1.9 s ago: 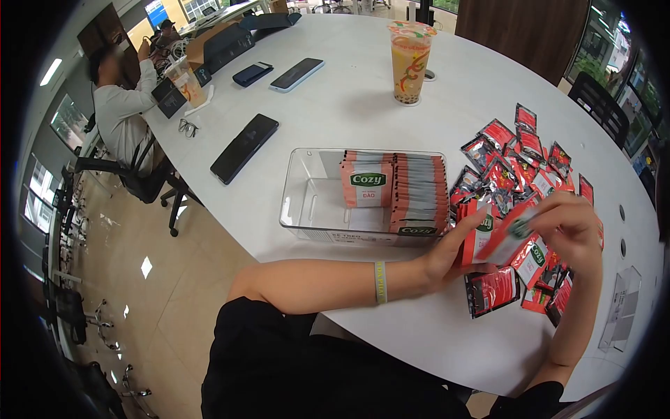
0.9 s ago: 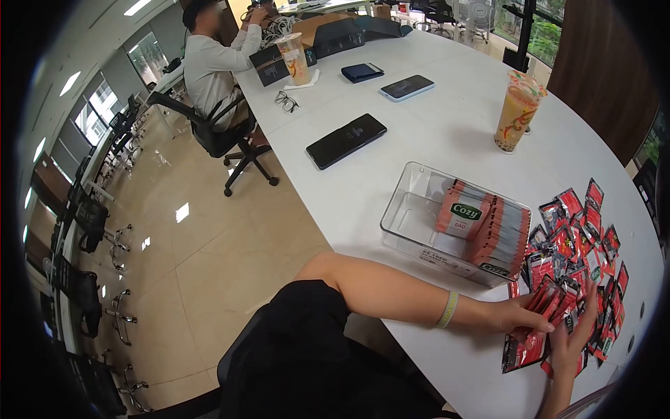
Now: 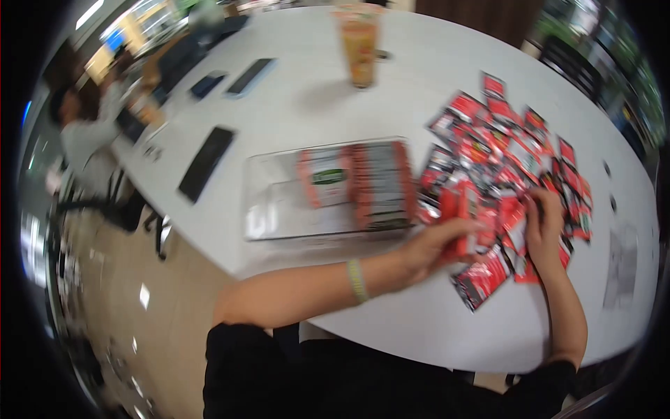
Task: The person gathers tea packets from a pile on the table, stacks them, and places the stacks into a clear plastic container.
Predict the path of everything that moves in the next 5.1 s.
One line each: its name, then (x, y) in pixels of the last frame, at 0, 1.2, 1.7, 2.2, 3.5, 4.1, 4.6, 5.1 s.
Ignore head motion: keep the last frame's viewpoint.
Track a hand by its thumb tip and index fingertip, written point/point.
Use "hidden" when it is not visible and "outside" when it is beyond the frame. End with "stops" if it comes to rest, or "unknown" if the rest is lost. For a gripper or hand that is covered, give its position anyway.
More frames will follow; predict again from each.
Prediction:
stack of red Cozy tea packets: (459, 220) (471, 282) (464, 233) (473, 237) (484, 262) (489, 265) (496, 267) (483, 281)
red Cozy tea packet: hidden hidden (525, 262) (526, 282) hidden hidden hidden hidden
left hand: (475, 223)/(483, 225) (481, 310)/(478, 295) (464, 232)/(477, 228) (469, 244)/(484, 235) (500, 276)/(510, 249) (499, 270)/(502, 246) (499, 290)/(502, 251) (484, 322)/(483, 250)
right hand: (533, 202)/(533, 193) (488, 274)/(506, 253) (519, 277)/(534, 258) (559, 257)/(549, 256) (462, 289)/(495, 223) (452, 281)/(533, 238) (450, 291)/(539, 242) (457, 260)/(530, 246)

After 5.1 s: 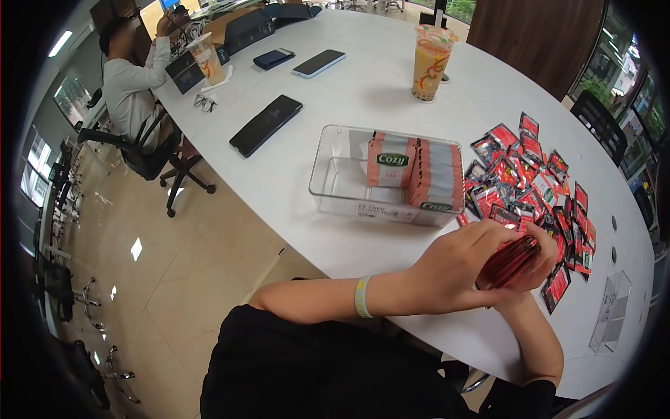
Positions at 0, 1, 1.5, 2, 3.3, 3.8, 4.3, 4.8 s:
stack of red Cozy tea packets: (510, 263) (483, 278) (463, 266) (385, 165) (390, 183) stops
left hand: (508, 299)/(515, 233) (475, 308)/(487, 260) (452, 292)/(462, 241) (384, 191)/(380, 168) (405, 170)/(397, 170) (484, 263)/(479, 172) (510, 256)/(529, 208) (510, 211)/(497, 182)
right hand: (486, 251)/(549, 235) (469, 341)/(506, 254) (481, 280)/(533, 332) (454, 300)/(472, 348) (449, 303)/(456, 304) (493, 240)/(505, 212) (514, 183)/(524, 186) (518, 204)/(526, 210)

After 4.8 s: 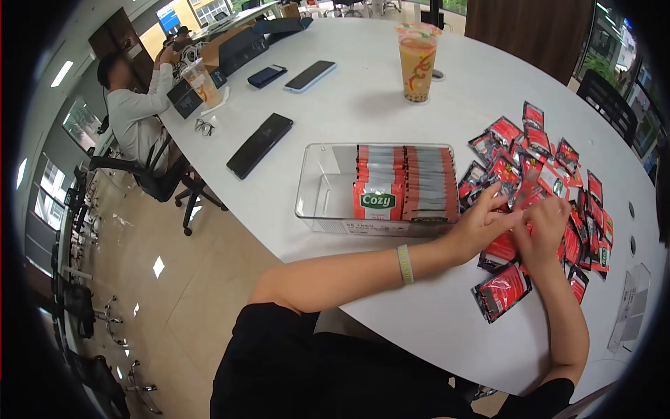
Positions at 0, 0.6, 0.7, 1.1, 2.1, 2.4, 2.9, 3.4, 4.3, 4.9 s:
stack of red Cozy tea packets: (527, 189) (498, 329) (501, 318) (495, 248) (488, 234) (486, 225) (492, 236) (486, 230) (491, 240) (500, 242)
red Cozy tea packet: hidden hidden hidden (513, 169) (494, 218) (488, 218) hidden hidden hidden hidden
red Cozy tea packet: (553, 182) (553, 182) (553, 182) (553, 182) (553, 182) (553, 182) (550, 183) (538, 181) (500, 240) hidden
left hand: (511, 215)/(498, 183) (518, 316)/(541, 310) (513, 312)/(544, 301) (517, 265)/(513, 202) (498, 212)/(507, 208) (509, 221)/(490, 187) (505, 221)/(505, 202) (492, 197)/(502, 197) (499, 210)/(521, 229) (518, 243)/(511, 221)
right hand: (522, 206)/(530, 212) (472, 266)/(462, 243) (472, 262)/(463, 239) (493, 238)/(517, 197) (478, 268)/(497, 229) (486, 278)/(500, 223) (555, 201)/(556, 177) (563, 188)/(560, 183) (520, 236)/(515, 231) (541, 163)/(542, 158)

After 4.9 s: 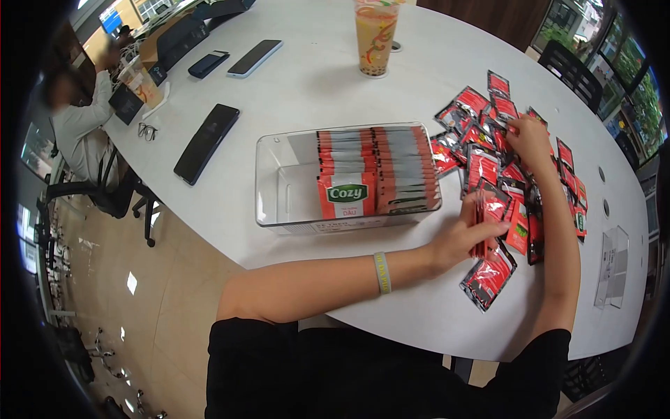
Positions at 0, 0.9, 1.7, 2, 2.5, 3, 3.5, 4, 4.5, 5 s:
stack of red Cozy tea packets: (483, 222) (468, 213) (480, 227) (486, 228) (476, 223) (476, 220) (469, 215) (477, 223) (476, 233) (465, 206)
red Cozy tea packet: (515, 131) (496, 227) hidden hidden hidden hidden hidden hidden hidden hidden
red Cozy tea packet: hidden hidden hidden hidden (545, 166) (527, 153) (543, 157) (508, 195) hidden hidden
left hand: (504, 224)/(490, 198) (474, 186)/(488, 190) (501, 213)/(503, 208) (510, 242)/(499, 215) (498, 214)/(485, 190) (495, 211)/(490, 201) (481, 179)/(495, 199) (491, 197)/(498, 195) (491, 193)/(499, 199) (470, 175)/(477, 171)
right hand: (512, 133)/(512, 128) (523, 213)/(521, 216) (464, 264)/(507, 193) (467, 258)/(510, 187) (547, 166)/(548, 162) (528, 156)/(531, 141) (543, 149)/(545, 154) (520, 191)/(520, 166) (524, 170)/(533, 152) (522, 172)/(532, 150)

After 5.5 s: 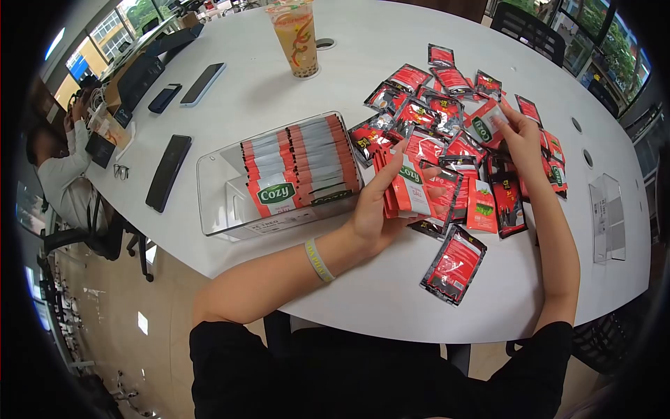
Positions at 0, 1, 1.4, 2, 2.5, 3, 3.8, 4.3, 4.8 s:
stack of red Cozy tea packets: (403, 184) (397, 187) (410, 197) (455, 204) (438, 255) (254, 226) (257, 193) (273, 194) (269, 189)
red Cozy tea packet: (486, 124) (436, 148) (431, 204) hidden hidden hidden hidden hidden hidden
left hand: (394, 151)/(408, 146) (397, 161)/(402, 137) (424, 179)/(411, 146) (465, 247)/(446, 183) (421, 281)/(415, 251) (228, 251)/(252, 213) (262, 215)/(248, 182) (265, 194)/(240, 170) (294, 189)/(226, 150)
right hand: (495, 120)/(497, 106) (449, 169)/(447, 190) (425, 225)/(440, 193) (434, 219)/(483, 153) (420, 249)/(492, 245) (417, 242)/(478, 178) (404, 232)/(425, 167) (403, 230)/(420, 170) (401, 232)/(416, 173)

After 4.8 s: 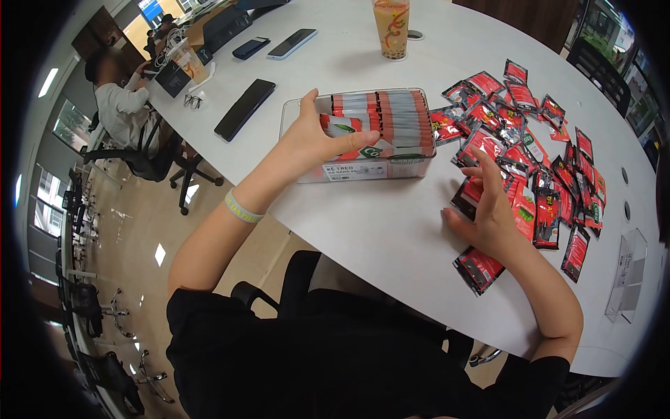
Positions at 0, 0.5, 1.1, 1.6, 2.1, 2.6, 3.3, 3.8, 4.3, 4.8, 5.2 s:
stack of red Cozy tea packets: (350, 136) (350, 143) (351, 149) (365, 149) (374, 152) (381, 144) (373, 148) stops
left hand: (377, 137)/(317, 97) (350, 151)/(325, 98) (345, 158)/(336, 122) (369, 162)/(342, 103) (385, 170)/(383, 133) (384, 152)/(360, 125) (385, 169)/(384, 139) (397, 150)/(337, 92) (383, 167)/(373, 125) (373, 160)/(361, 142) (373, 153)/(348, 142)

